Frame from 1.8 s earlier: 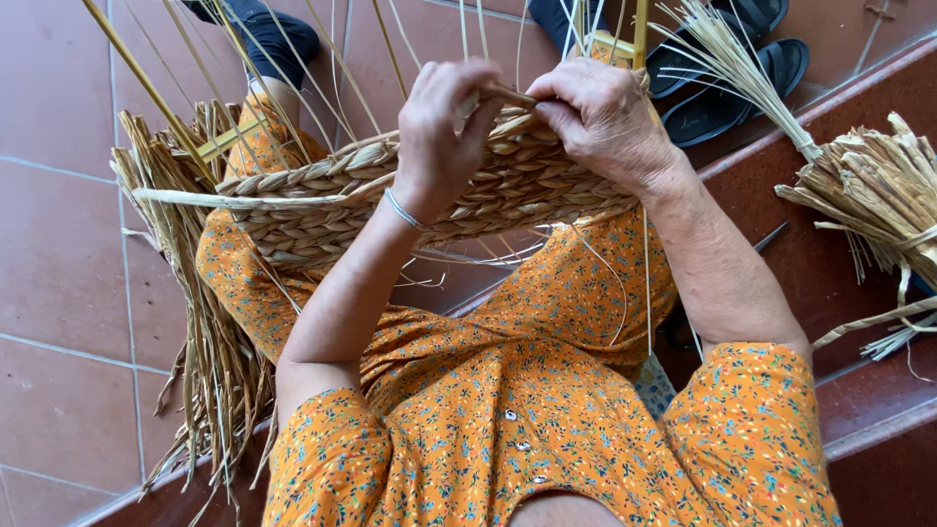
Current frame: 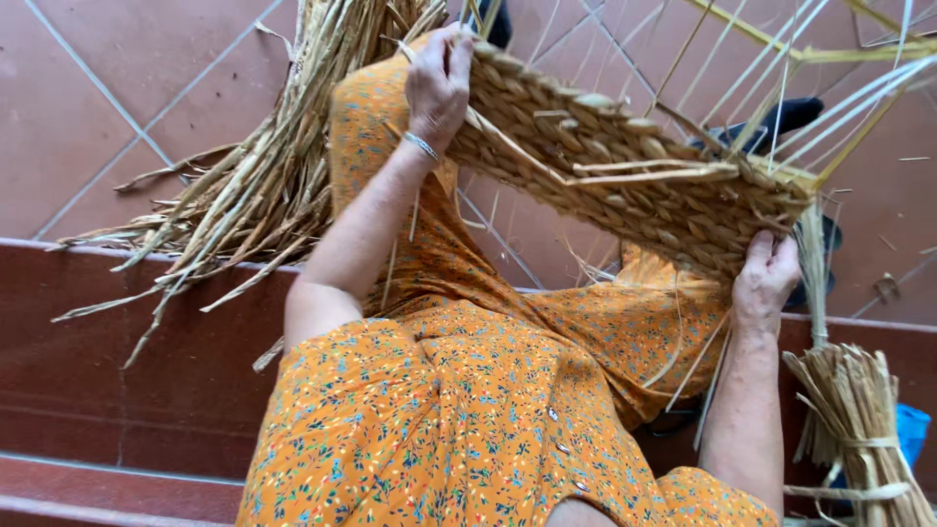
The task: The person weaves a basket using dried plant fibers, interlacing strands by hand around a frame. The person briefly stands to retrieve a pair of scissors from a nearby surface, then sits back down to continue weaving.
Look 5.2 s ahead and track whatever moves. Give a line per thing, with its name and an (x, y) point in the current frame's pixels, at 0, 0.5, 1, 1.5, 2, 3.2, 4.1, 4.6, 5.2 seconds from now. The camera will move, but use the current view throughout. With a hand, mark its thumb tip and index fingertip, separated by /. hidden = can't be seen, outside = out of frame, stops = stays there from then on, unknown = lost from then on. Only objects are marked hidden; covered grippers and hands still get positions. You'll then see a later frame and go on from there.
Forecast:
partly woven basket on a yellow frame: (615, 161) (584, 79) outside (584, 3) (584, 3) (584, 3) (584, 3) (584, 3) hidden
large black scissors: (676, 416) (676, 416) (676, 416) (676, 416) (642, 376) (677, 16) (565, 105) (450, 92) (166, 57)

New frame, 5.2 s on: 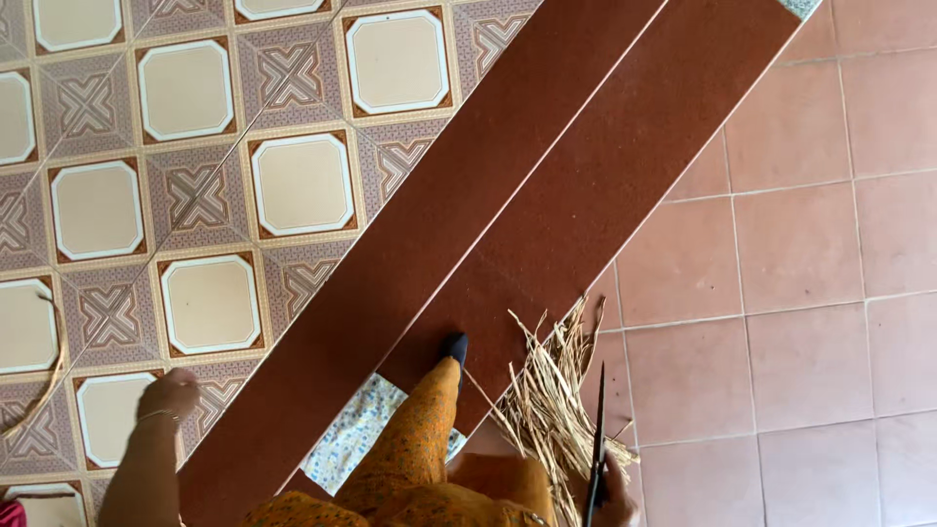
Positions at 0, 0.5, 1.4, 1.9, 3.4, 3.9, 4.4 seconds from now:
large black scissors: (597, 454) (642, 370) (614, 48) (544, 5) (500, 48) (507, 60) (507, 62)
left hand: (203, 375)/(204, 371) (299, 334)/(294, 341) (605, 101)/(609, 99) (555, 56)/(550, 52) (493, 96)/(490, 95) (499, 105)/(496, 105) (499, 107)/(496, 107)
right hand: (578, 452)/(611, 431) (605, 384)/(637, 369) (626, 137)/(629, 72) outside outside unknown

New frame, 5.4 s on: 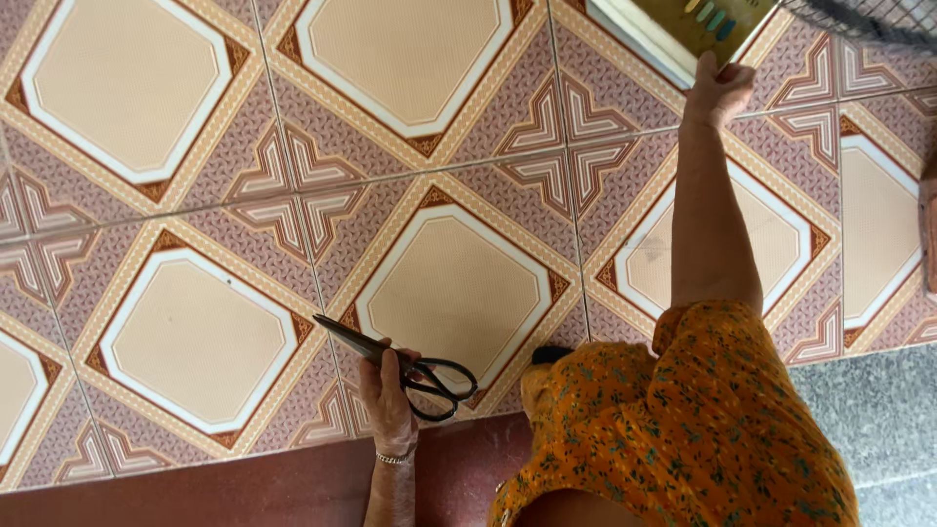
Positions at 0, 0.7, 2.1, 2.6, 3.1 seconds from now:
right hand: (711, 34)/(724, 56) (699, 5)/(770, 26) unknown

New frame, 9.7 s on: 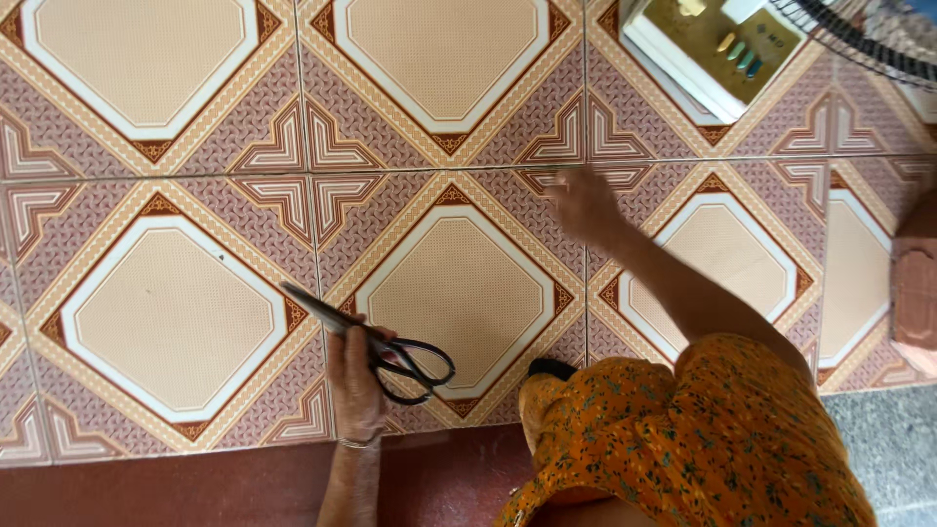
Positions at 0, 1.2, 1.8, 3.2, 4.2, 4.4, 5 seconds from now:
large black scissors: (369, 340) (287, 505) (372, 487) (360, 499) (351, 499) (360, 522) outside
left hand: (355, 331)/(362, 317) (260, 500)/(284, 482) (347, 480)/(367, 467) (339, 491)/(356, 476) (325, 494)/(343, 472) (331, 506)/(346, 481) (349, 524)/(375, 495)
right hand: (546, 206)/(543, 193) (707, 110)/(724, 104) (717, 80)/(734, 91) (725, 132)/(765, 74) (570, 378)/(563, 358) (505, 426)/(494, 406) outside

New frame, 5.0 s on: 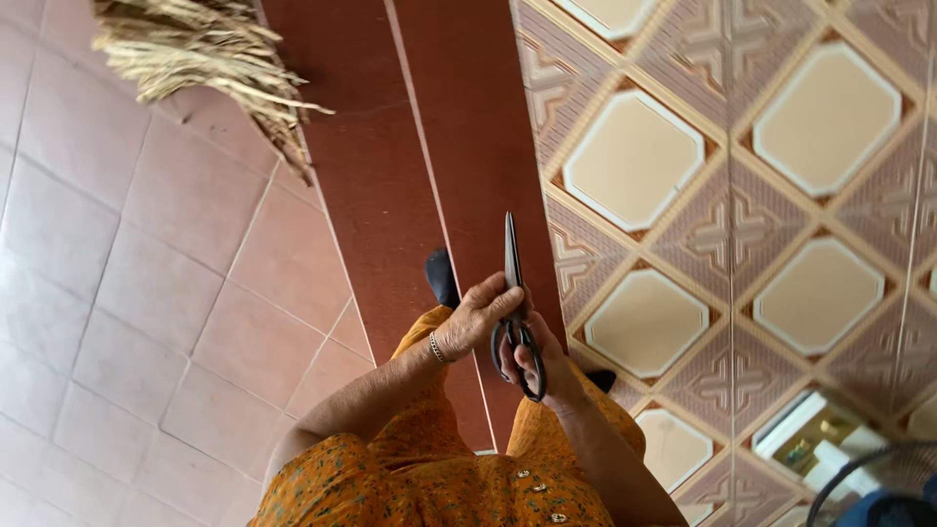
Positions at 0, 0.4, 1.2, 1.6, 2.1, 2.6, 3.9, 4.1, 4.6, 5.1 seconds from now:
large black scissors: (515, 307) (493, 292) (504, 177) outside outside outside outside outside outside outside
left hand: (515, 288)/(524, 296) (458, 277)/(475, 269) (364, 311)/(367, 317) (373, 231)/(374, 231) (357, 188)/(359, 188) (349, 145)/(353, 152) (263, 8)/(265, 7) (258, 91)/(258, 90) (267, 97)/(269, 103) (154, 104)/(170, 108)
right hand: (522, 347)/(501, 314) (494, 319)/(487, 290) (501, 192)/(504, 170) outside outside outside outside outside outside outside

